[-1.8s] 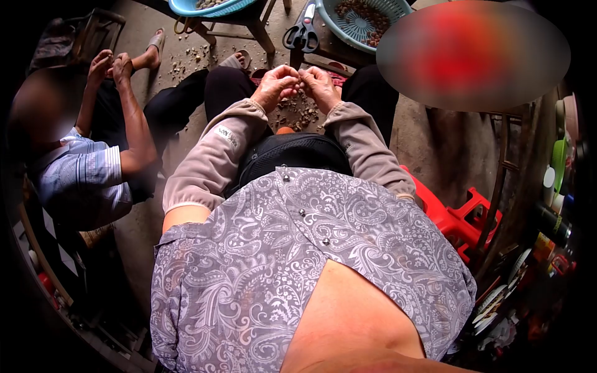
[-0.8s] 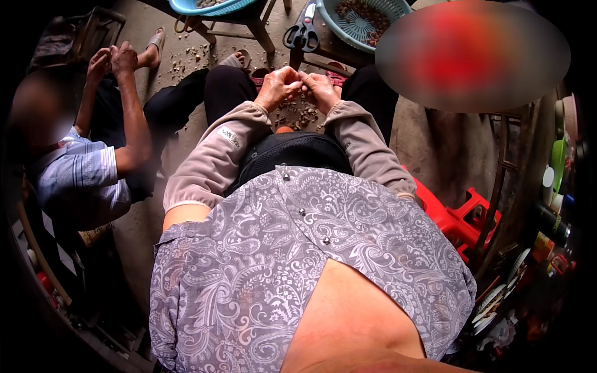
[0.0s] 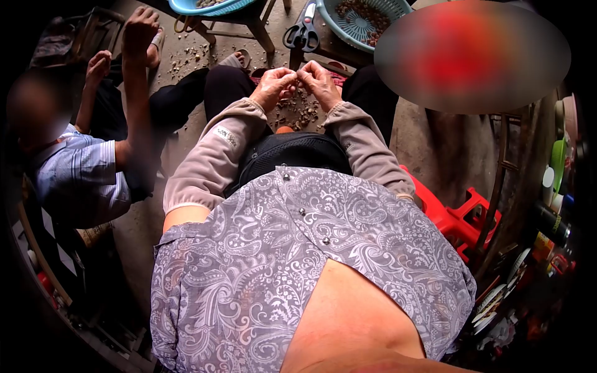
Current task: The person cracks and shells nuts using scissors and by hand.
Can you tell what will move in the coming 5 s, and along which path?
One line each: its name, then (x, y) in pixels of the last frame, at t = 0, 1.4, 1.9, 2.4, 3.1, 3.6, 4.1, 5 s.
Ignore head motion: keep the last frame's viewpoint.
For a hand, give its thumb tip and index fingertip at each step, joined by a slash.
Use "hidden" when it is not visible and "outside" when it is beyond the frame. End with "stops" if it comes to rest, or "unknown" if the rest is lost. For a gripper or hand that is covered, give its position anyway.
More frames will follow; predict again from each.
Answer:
small nut: (298, 76) (296, 78) (304, 91) (292, 99) (278, 109) (271, 104) (270, 97) (296, 85)
left hand: (296, 75)/(297, 77) (295, 84)/(297, 85) (305, 93)/(304, 92) (308, 52)/(315, 49) (284, 61)/(269, 36) unknown
right hand: (299, 73)/(303, 76) (296, 76)/(303, 80) (309, 87)/(308, 92) (295, 104)/(300, 110) (279, 110)/(283, 109) (272, 102)/(272, 104) (273, 93)/(272, 96) (299, 84)/(295, 85)

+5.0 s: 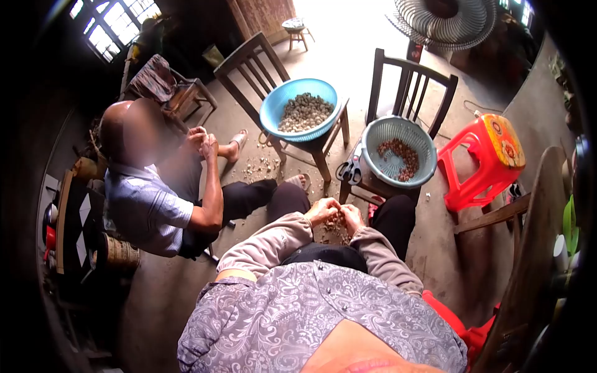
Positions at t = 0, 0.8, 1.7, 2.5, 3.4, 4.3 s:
small nut: (339, 208) (335, 212) (327, 209) stops
left hand: (336, 211)/(340, 209) (300, 143)/(287, 130) (292, 148)/(285, 140) (321, 119)/(310, 100) (312, 133)/(302, 120) (275, 104)/(268, 86)
right hand: (342, 209)/(338, 208) (337, 210)/(334, 210) (328, 209)/(327, 208) stops

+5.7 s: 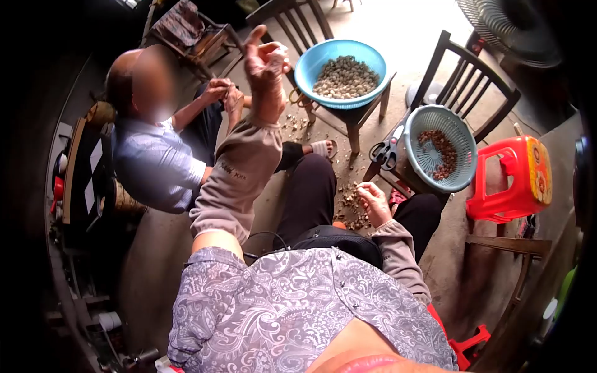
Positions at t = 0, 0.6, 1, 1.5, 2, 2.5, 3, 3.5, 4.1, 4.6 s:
black-handled scissors: (387, 151) (387, 151) (387, 151) (387, 151) (387, 151) (387, 151) (387, 151) (387, 151) (390, 146) (341, 183)
small nut: (357, 187) (356, 185) (353, 185) (352, 185) (351, 183) (365, 176) (370, 179) (381, 188) (369, 189) (358, 190)
left hand: (284, 50)/(264, 30) (306, 70)/(296, 61) (283, 99)/(272, 95) (270, 99)/(261, 97) (321, 111)/(322, 106) (363, 179)/(360, 177) (362, 183)/(361, 183) (378, 161)/(381, 155) (388, 156)/(386, 138) (353, 184)/(345, 192)
right hand: (360, 189)/(360, 188) (359, 186)/(358, 184) (356, 187)/(355, 184) (354, 189)/(354, 185) (354, 184)/(353, 181) (370, 179)/(369, 176) (372, 182)/(371, 179) (383, 187)/(382, 187) (375, 184)/(375, 184) (359, 189)/(359, 187)

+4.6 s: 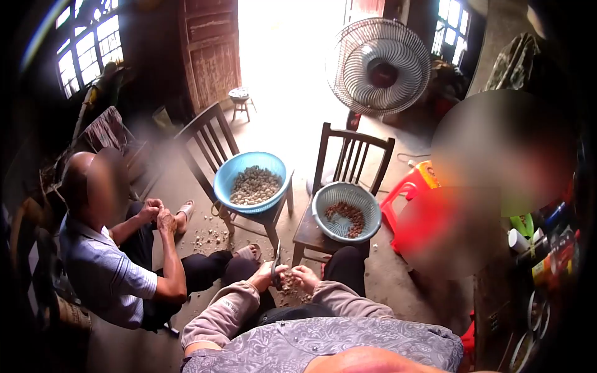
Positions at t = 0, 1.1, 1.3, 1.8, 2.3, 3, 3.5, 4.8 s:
black-handled scissors: (276, 267) (259, 249) (254, 247) (266, 261) (270, 262) (278, 261) (273, 264) (272, 255)
small nut: (292, 270) (281, 273) (258, 270) (272, 273) (282, 275) (291, 271) (297, 269) hidden
left hand: (287, 263)/(283, 272) (261, 246)/(269, 245) (259, 245)/(263, 244) (271, 261)/(274, 262) (275, 264)/(280, 262) (286, 264)/(290, 263) (281, 265)/(284, 264) (276, 255)/(283, 256)
right hand: (293, 269)/(292, 268) (287, 284)/(289, 284) (264, 270)/(264, 272) (277, 277)/(277, 278) (286, 277)/(284, 277) (303, 274)/(301, 274) (300, 268)/(297, 268) (306, 242)/(303, 242)

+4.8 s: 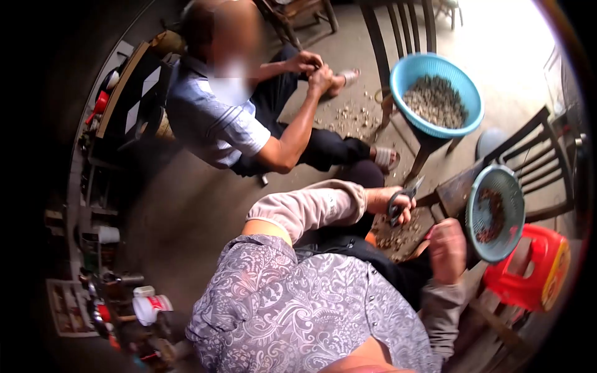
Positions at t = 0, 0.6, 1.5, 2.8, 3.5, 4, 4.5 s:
black-handled scissors: (406, 196) (404, 209) (402, 231) (401, 227) (418, 201) (456, 198) (452, 204)
small nut: hidden (418, 232) (423, 231) (420, 222) (436, 231) (446, 237) (434, 237)
left hand: (409, 203)/(414, 208) (407, 224)/(410, 223) (393, 245)/(404, 231) (392, 240)/(399, 226) (418, 214)/(417, 204) (456, 218)/(458, 200) (437, 237)/(431, 237)
right hand: (447, 230)/(445, 226) (420, 233)/(419, 230) (424, 234)/(424, 230) (420, 223)/(420, 223) (438, 235)/(437, 229) (448, 245)/(448, 237) (435, 241)/(435, 239)

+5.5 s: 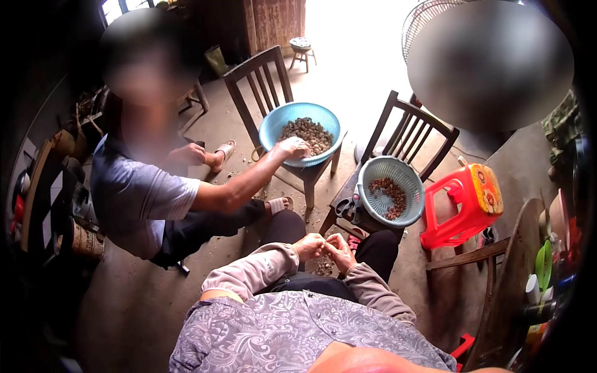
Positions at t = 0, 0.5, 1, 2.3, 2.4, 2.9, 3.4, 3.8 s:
small nut: (325, 242) (321, 241) (325, 237) (334, 241) (332, 240) (335, 239) stops
left hand: (326, 241)/(325, 244) (324, 240)/(318, 244) (324, 236)/(323, 239) (333, 240)/(332, 241) (331, 239)/(330, 241) (332, 237)/(335, 239) (338, 242)/(338, 242) (337, 241)/(336, 241)
right hand: (325, 242)/(327, 241) (320, 243)/(321, 242) (326, 234)/(327, 235) (335, 239)/(336, 242) (334, 240)/(335, 241) (341, 237)/(339, 238) stops

